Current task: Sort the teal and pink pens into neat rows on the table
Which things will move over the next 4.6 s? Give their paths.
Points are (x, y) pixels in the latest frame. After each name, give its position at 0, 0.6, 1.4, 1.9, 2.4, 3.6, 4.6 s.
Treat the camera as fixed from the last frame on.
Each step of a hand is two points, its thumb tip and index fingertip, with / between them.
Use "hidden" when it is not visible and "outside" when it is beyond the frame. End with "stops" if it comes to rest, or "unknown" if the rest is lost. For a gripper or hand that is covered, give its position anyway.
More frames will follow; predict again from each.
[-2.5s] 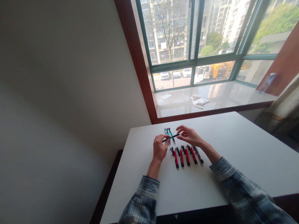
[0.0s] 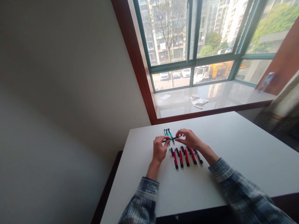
teal pen: (171, 139) (168, 132) (164, 138) (164, 141) (168, 132) (173, 135) (173, 135)
left hand: (169, 140)/(172, 138) (161, 136)/(157, 129) (156, 136)/(155, 134) (158, 135)/(156, 133) (156, 135)/(153, 134) (157, 135)/(155, 134) (159, 135)/(157, 133)
right hand: (175, 140)/(176, 138) (177, 133)/(178, 135) (170, 144)/(170, 142) (171, 151)/(167, 147) (175, 139)/(171, 136) (188, 130)/(183, 124) (187, 132)/(183, 124)

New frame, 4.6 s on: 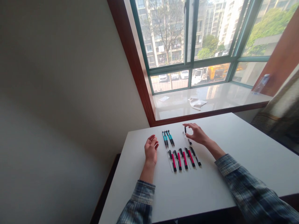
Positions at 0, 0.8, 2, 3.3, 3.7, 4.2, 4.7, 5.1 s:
black grip section of white pen: (185, 129) (166, 142) (167, 142) (169, 140) (171, 141) (166, 138) (163, 135) (165, 135)
white pen barrel with black end: (190, 142) (190, 142) (190, 142) (190, 142) (190, 142) (190, 142) (189, 140) (173, 143)
left hand: (157, 137)/(155, 136) (170, 142)/(170, 140) (170, 143)/(170, 141) (170, 142)/(169, 140) (172, 143)/(171, 142) (168, 140)/(166, 137) (165, 138)/(164, 136) (168, 139)/(166, 137)
right hand: (186, 134)/(181, 126) (183, 130)/(183, 129) (172, 141)/(172, 142) (170, 145)/(172, 147) (169, 147)/(172, 149) (188, 139)/(184, 128) (192, 144)/(185, 131) (178, 147)/(170, 131)

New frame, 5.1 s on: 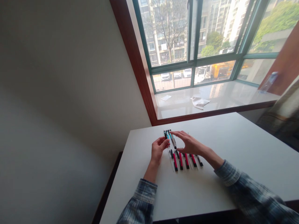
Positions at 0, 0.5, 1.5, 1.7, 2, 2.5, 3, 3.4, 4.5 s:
black grip section of white pen: (166, 136) (167, 137) (171, 139) (172, 140) (174, 140) (169, 139) stops
white pen barrel with black end: (174, 143) (171, 147) stops
thin pen refill: (186, 139) (186, 139) (186, 139) (186, 139) (186, 139) (186, 139) (186, 137) (184, 135) (169, 132)
left hand: (169, 140)/(167, 137) (170, 140)/(169, 137) (175, 143)/(173, 140) (175, 143)/(174, 140) (176, 144)/(176, 141) (173, 142)/(172, 140) stops
right hand: (179, 148)/(171, 131) (174, 151)/(167, 135) (179, 137)/(177, 136) (178, 138)/(175, 136) (176, 142)/(174, 137) (188, 129)/(189, 131) (185, 135)/(189, 136) (187, 136)/(187, 138) (186, 131)/(184, 131)

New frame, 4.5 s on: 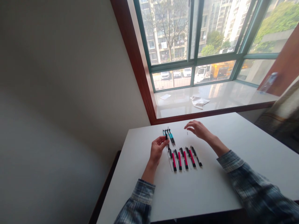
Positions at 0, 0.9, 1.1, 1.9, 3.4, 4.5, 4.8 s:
black grip section of white pen: (166, 137) (172, 140) (172, 140) (172, 140) (180, 131) (175, 139) (175, 139)
white pen barrel with black end: (168, 146) (165, 144) (165, 145) (165, 145) (163, 142) (167, 143) (167, 142)
thin pen refill: (168, 130) (176, 134) (177, 134) (176, 136) (173, 135) hidden hidden
right hand: (185, 129)/(183, 130) (182, 128)/(182, 126) (181, 129)/(181, 127) (178, 134)/(177, 130) (181, 132)/(178, 130) (175, 138)/(177, 141) (176, 138)/(176, 140)

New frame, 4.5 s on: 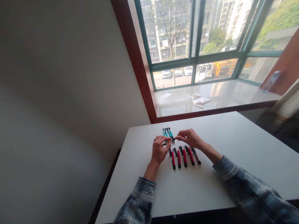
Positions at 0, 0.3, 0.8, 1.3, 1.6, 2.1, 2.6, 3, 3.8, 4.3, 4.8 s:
white pen barrel with black end: (167, 142) (167, 142) (167, 142) (168, 143) (168, 143) (167, 142) (166, 141) (164, 141) (172, 132) stops
left hand: (170, 142)/(172, 140) (170, 142)/(172, 140) (170, 142)/(172, 141) (172, 143)/(173, 141) (172, 143)/(173, 142) (171, 143)/(173, 141) (168, 138)/(168, 135) (147, 134)/(152, 127) (149, 134)/(153, 131) (153, 135)/(156, 133) (152, 141)/(154, 138)
right hand: (175, 138)/(177, 140) (176, 138)/(176, 139) (176, 139)/(177, 140) (175, 141)/(178, 141) (175, 140)/(179, 141) (175, 139)/(179, 140) (176, 135)/(176, 134) (175, 136)/(175, 134) (176, 142)/(174, 141) (175, 145)/(172, 140) (171, 157)/(166, 148)

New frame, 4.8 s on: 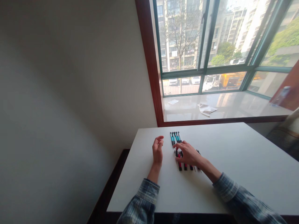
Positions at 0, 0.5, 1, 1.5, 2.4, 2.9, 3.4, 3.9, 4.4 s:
black grip section of pink pen: (177, 152) (172, 146) (167, 145) (170, 146) (171, 147) (171, 146) (165, 139) (167, 140) (171, 142)
pink pen barrel with black end: (180, 165) (180, 165) (180, 165) (180, 165) (180, 165) (180, 165) (180, 165) (179, 161) (175, 154)
left hand: (162, 140)/(164, 138) (174, 146)/(172, 144) (171, 146)/(170, 144) (173, 146)/(173, 145) (175, 148)/(174, 145) (175, 147)/(174, 145) (167, 141)/(167, 139) (171, 144)/(170, 141) (174, 146)/(175, 143)
right hand: (178, 157)/(174, 148) (172, 150)/(170, 144) (175, 148)/(175, 148) (176, 144)/(175, 143) (176, 144)/(177, 147) (176, 145)/(178, 152) (181, 167)/(175, 146) (181, 171)/(173, 148) (176, 160)/(170, 142)

